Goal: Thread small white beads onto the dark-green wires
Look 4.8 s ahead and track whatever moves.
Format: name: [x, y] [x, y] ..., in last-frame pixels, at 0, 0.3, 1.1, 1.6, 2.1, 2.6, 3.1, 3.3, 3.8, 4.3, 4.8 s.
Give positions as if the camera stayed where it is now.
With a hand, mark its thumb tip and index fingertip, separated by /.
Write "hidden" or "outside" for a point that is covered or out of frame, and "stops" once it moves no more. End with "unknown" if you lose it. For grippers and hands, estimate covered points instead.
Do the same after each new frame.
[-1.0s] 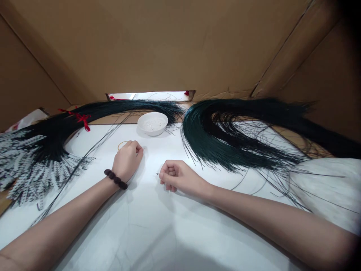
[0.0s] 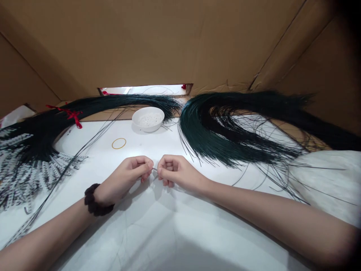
left hand: [155, 166]/[151, 174] [154, 166]/[154, 174] [155, 166]/[156, 174] [155, 166]/[153, 177] [155, 167]/[155, 178] [157, 166]/[155, 178] [158, 166]/[156, 178] [157, 165]/[155, 178] [154, 168]/[155, 174] [153, 171]/[152, 176] [140, 148]/[142, 144]

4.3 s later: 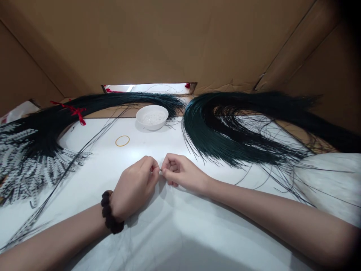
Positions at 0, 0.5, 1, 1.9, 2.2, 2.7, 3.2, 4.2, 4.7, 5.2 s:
left hand: [157, 169]/[156, 173] [145, 145]/[146, 141] [155, 163]/[157, 170] [158, 169]/[162, 170] [159, 169]/[162, 169] [159, 169]/[162, 169] [159, 169]/[160, 168] [159, 168]/[160, 169] [159, 169]/[161, 170] [159, 173]/[161, 170]

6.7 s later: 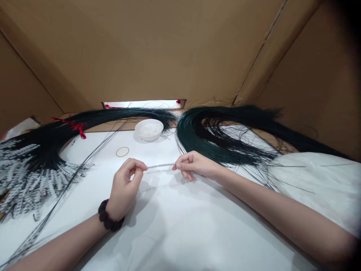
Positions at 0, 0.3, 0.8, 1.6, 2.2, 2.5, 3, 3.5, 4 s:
dark-green wire with white beads: [161, 166] [164, 170] [166, 171] [168, 173] [170, 174] [170, 175] [169, 180] [168, 173] [166, 172]
left hand: [140, 169]/[145, 170] [147, 172]/[152, 175] [151, 175]/[156, 175] [156, 173]/[158, 175] [158, 174]/[161, 175] [159, 175]/[162, 174] [161, 176]/[161, 181] [160, 175]/[158, 175] [158, 176]/[156, 178]
right hand: [176, 167]/[175, 172] [177, 172]/[174, 177] [179, 173]/[174, 178] [181, 177]/[176, 182] [180, 177]/[179, 185] [181, 178]/[179, 186] [178, 181]/[178, 190] [175, 173]/[175, 181] [173, 171]/[172, 180]

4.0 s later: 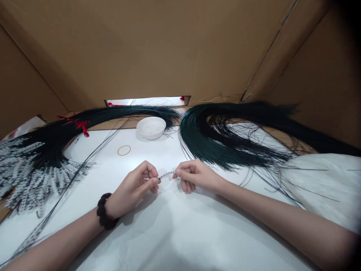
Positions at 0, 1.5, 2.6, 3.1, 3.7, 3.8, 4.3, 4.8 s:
dark-green wire with white beads: [168, 173] [122, 142] hidden hidden hidden hidden hidden hidden
left hand: [159, 177]/[156, 179] [45, 187]/[46, 197] unknown
right hand: [175, 172]/[174, 181] [189, 97]/[194, 105] [168, 130]/[168, 131] [193, 141]/[191, 140] [204, 135]/[201, 135] [205, 134]/[202, 134] [205, 135]/[200, 135] [202, 134]/[198, 133]

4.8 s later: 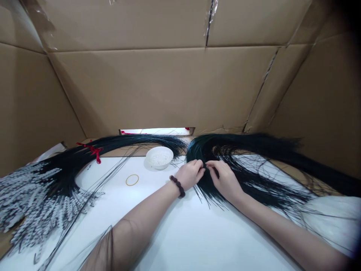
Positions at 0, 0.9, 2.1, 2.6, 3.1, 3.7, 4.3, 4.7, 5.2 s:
pair of thin dark-green wires: hidden [213, 165] [155, 220] [154, 217] [153, 215] [155, 209] [154, 210] [153, 206] [153, 202]
left hand: [204, 169]/[204, 169] [206, 164]/[213, 166] [128, 198]/[132, 207] [148, 210]/[155, 212] [151, 213]/[156, 215] [143, 205]/[147, 206] [139, 206]/[143, 211] [136, 204]/[139, 210] [135, 202]/[138, 208]
right hand: [210, 167]/[206, 166] [204, 177]/[202, 160] unknown

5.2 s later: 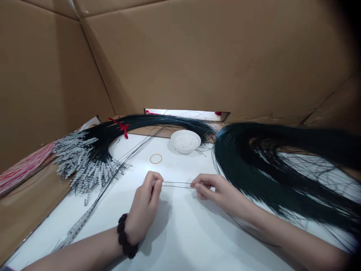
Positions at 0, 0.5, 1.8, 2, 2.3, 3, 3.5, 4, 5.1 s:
pair of thin dark-green wires: [178, 184] [178, 183] [177, 173] [177, 170] [177, 172] [205, 205] [224, 205] [225, 211] [227, 196]
left hand: [161, 180]/[163, 186] [162, 182]/[165, 182] [150, 172]/[148, 174] [144, 171]/[141, 172] [142, 174]/[141, 175] [171, 200]/[170, 209] [172, 200]/[172, 207] [174, 211]/[178, 217] [180, 191]/[182, 198]
right hand: [194, 184]/[192, 191] [195, 185]/[191, 191] [205, 169]/[207, 181] [209, 165]/[210, 174] [213, 166]/[216, 174] [277, 172]/[290, 175] [174, 202]/[174, 210] [181, 211]/[178, 218] [188, 192]/[186, 198]

